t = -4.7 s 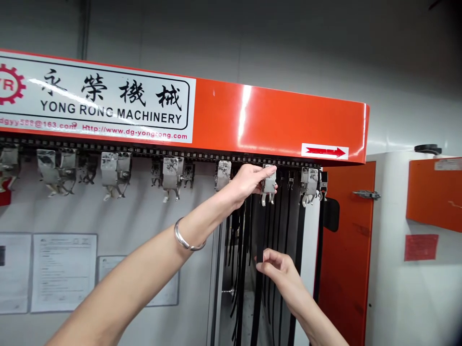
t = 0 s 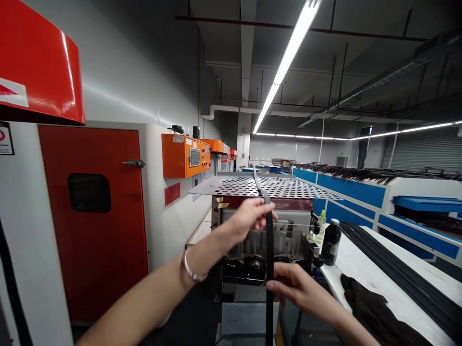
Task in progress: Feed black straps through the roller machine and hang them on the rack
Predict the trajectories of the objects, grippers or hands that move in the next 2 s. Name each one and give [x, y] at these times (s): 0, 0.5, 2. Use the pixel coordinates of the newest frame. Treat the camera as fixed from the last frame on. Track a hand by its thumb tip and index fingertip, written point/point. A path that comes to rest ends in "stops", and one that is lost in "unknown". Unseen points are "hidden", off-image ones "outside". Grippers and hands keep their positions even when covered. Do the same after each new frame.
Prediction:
black strap: [270, 245] [271, 174] [274, 213]
left hand: [278, 209]/[277, 212] [276, 140]/[273, 144] [269, 224]/[264, 230]
right hand: [267, 279]/[272, 286] [265, 200]/[273, 207] [281, 306]/[285, 313]

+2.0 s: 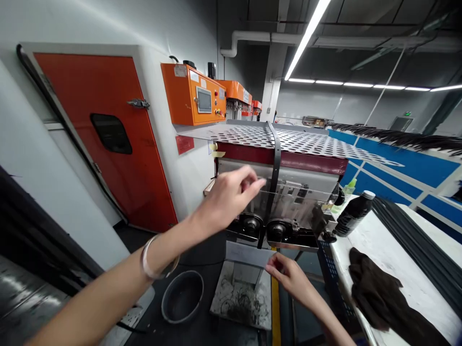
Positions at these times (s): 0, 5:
black strap: [276, 171] [223, 242]

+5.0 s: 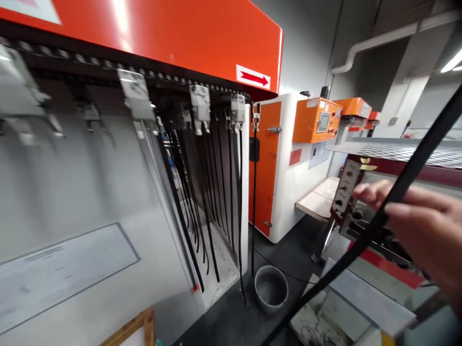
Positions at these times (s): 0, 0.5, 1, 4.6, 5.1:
black strap: [375, 227] [234, 205] [206, 205] hidden hidden
right hand: [386, 204]/[371, 195] [234, 196]/[233, 195] [204, 204]/[212, 207] unknown

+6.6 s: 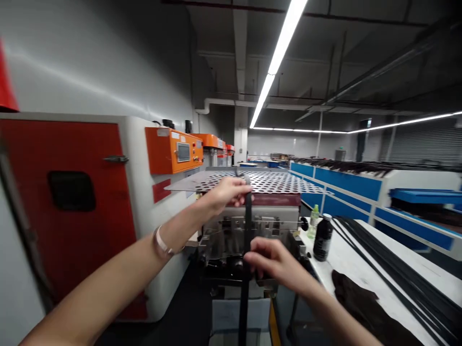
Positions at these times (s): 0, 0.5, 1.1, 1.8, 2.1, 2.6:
black strap: [248, 235] [249, 172] [246, 190] [253, 215] [253, 217] [254, 231]
left hand: [255, 189]/[249, 196] [257, 136]/[253, 140] [252, 166]/[249, 169] [254, 201]/[249, 208] [241, 276]/[241, 286] outside
right hand: [243, 256]/[251, 264] [246, 192]/[252, 198] [244, 209]/[248, 216] [265, 275]/[270, 285] [258, 305]/[259, 302] [255, 322]/[258, 323]

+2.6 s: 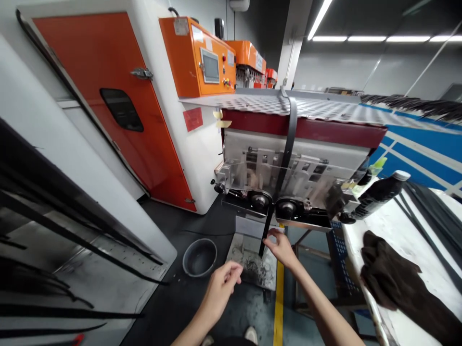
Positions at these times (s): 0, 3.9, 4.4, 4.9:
black strap: [284, 165] [247, 289] hidden hidden
right hand: [265, 239]/[267, 240] [252, 258]/[256, 261] unknown

